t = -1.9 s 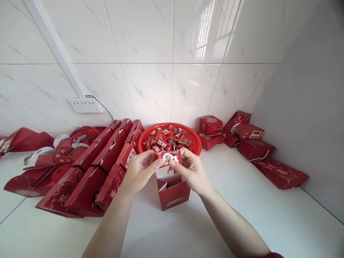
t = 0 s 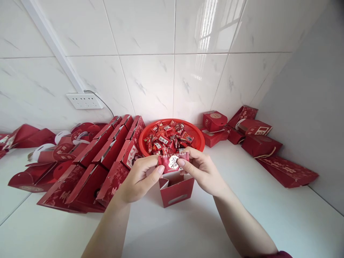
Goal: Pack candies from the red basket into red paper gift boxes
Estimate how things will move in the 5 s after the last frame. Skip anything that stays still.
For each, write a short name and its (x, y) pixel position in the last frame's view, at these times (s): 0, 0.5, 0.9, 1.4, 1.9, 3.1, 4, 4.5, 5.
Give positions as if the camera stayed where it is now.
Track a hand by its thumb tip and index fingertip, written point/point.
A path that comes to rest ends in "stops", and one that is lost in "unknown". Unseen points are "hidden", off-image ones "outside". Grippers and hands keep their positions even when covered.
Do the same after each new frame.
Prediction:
dark red candy packet with white round label: (174, 162) (173, 160) (172, 159) (180, 152) (195, 170) hidden hidden hidden hidden
red paper gift box with window: (176, 189) (176, 189) (176, 189) (176, 188) (182, 194) (178, 194) (186, 182) (178, 188) (177, 199)
left hand: (163, 166)/(164, 176) (163, 165)/(162, 174) (162, 164)/(165, 172) (167, 170)/(171, 171) (177, 202)/(184, 186) (168, 187)/(180, 184) (175, 187)/(188, 177) (173, 180)/(177, 179) (172, 189)/(166, 201)
right hand: (179, 161)/(180, 166) (177, 161)/(182, 167) (177, 160)/(179, 165) (185, 152)/(188, 158) (203, 168)/(199, 168) (192, 181)/(188, 185) (201, 183)/(187, 155) (183, 180)/(179, 181) (184, 186)/(192, 192)

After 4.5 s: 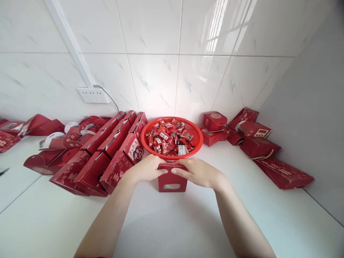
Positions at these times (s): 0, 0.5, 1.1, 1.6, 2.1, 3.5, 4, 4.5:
red paper gift box with window: (173, 177) (172, 187) (128, 200) (111, 93) (119, 94) (132, 92) (123, 100) hidden
left hand: (168, 170)/(173, 169) (167, 177)/(160, 188) (110, 182)/(113, 182) (96, 86)/(96, 85) (102, 83)/(104, 81) (118, 80)/(124, 75) (115, 85)/(116, 84) unknown
right hand: (178, 169)/(174, 171) (178, 175)/(185, 181) (166, 161)/(163, 173) (154, 185)/(155, 192) (155, 184)/(156, 189) stops

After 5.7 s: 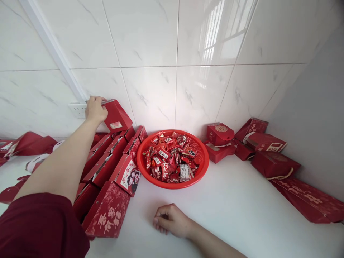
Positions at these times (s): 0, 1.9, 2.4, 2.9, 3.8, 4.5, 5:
red paper gift box with window: (220, 153) (220, 153) (220, 153) (221, 150) (242, 161) (179, 217) (179, 240)
right hand: (155, 220)/(156, 227) (156, 224)/(158, 229) (198, 177)/(197, 179) (215, 149)/(213, 152) (225, 175)/(223, 168) (197, 235)/(193, 207) (199, 248)/(196, 240)

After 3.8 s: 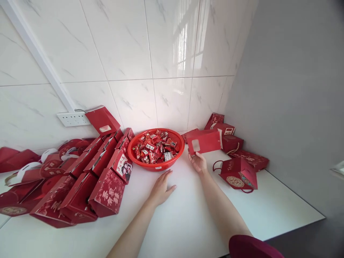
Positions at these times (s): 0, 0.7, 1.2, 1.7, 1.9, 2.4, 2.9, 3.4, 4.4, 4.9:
red paper gift box with window: (204, 142) (163, 183) (162, 190) (158, 189) (161, 189) (161, 186) (161, 191) (156, 193) (156, 182) (157, 181)
rounded red gift box with gold emblem and cord handles: (239, 174) (239, 174) (239, 174) (267, 191) (232, 173) (204, 147) stops
left hand: (175, 185)/(173, 171) (156, 190)/(151, 172) (150, 191)/(146, 186) (144, 185)/(145, 180) (149, 191)/(150, 182) (156, 178)/(161, 174) (160, 183)/(161, 179) (155, 181)/(162, 174) (149, 178)/(166, 168) (143, 177)/(161, 166)
right hand: (195, 154)/(194, 150) (177, 193)/(174, 178) (177, 195)/(175, 191) (246, 183)/(261, 175) (219, 177)/(223, 166) (176, 170)/(167, 160) (172, 170)/(169, 173) (168, 179)/(159, 172) (168, 173)/(160, 173) (168, 173)/(167, 176)

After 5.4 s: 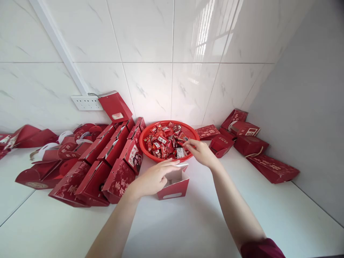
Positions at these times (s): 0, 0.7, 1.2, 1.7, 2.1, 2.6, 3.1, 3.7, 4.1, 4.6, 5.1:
bright orange-red snack packet: hidden hidden hidden hidden hidden hidden (164, 129) (180, 132) (170, 148) (168, 152) (171, 164)
left hand: (161, 178)/(184, 167) (161, 181)/(185, 169) (161, 179)/(185, 169) (163, 177)/(182, 174) (161, 176)/(184, 170) (162, 177)/(183, 172) (165, 175)/(182, 174) (164, 150)/(167, 151) (168, 157)/(168, 168) (164, 151)/(166, 162) (167, 155)/(169, 169)
right hand: (188, 146)/(184, 147) (164, 157)/(164, 159) (179, 143)/(177, 145) (157, 134)/(153, 133) (164, 148)/(156, 138) (165, 137)/(168, 141) (165, 129)/(165, 129) (183, 134)/(183, 137) (171, 155)/(172, 164) (171, 154)/(171, 170) (173, 159)/(175, 167)

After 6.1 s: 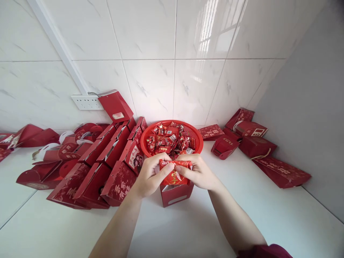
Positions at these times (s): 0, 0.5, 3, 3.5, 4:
red paper gift box with window: (177, 191) (177, 191) (172, 184) (172, 181) (170, 181)
left hand: (172, 164)/(168, 171) (173, 167)/(171, 169) (164, 168)/(177, 164) (166, 171)/(175, 170) (165, 179)/(180, 169)
right hand: (176, 166)/(187, 174) (178, 172)/(174, 169) unknown

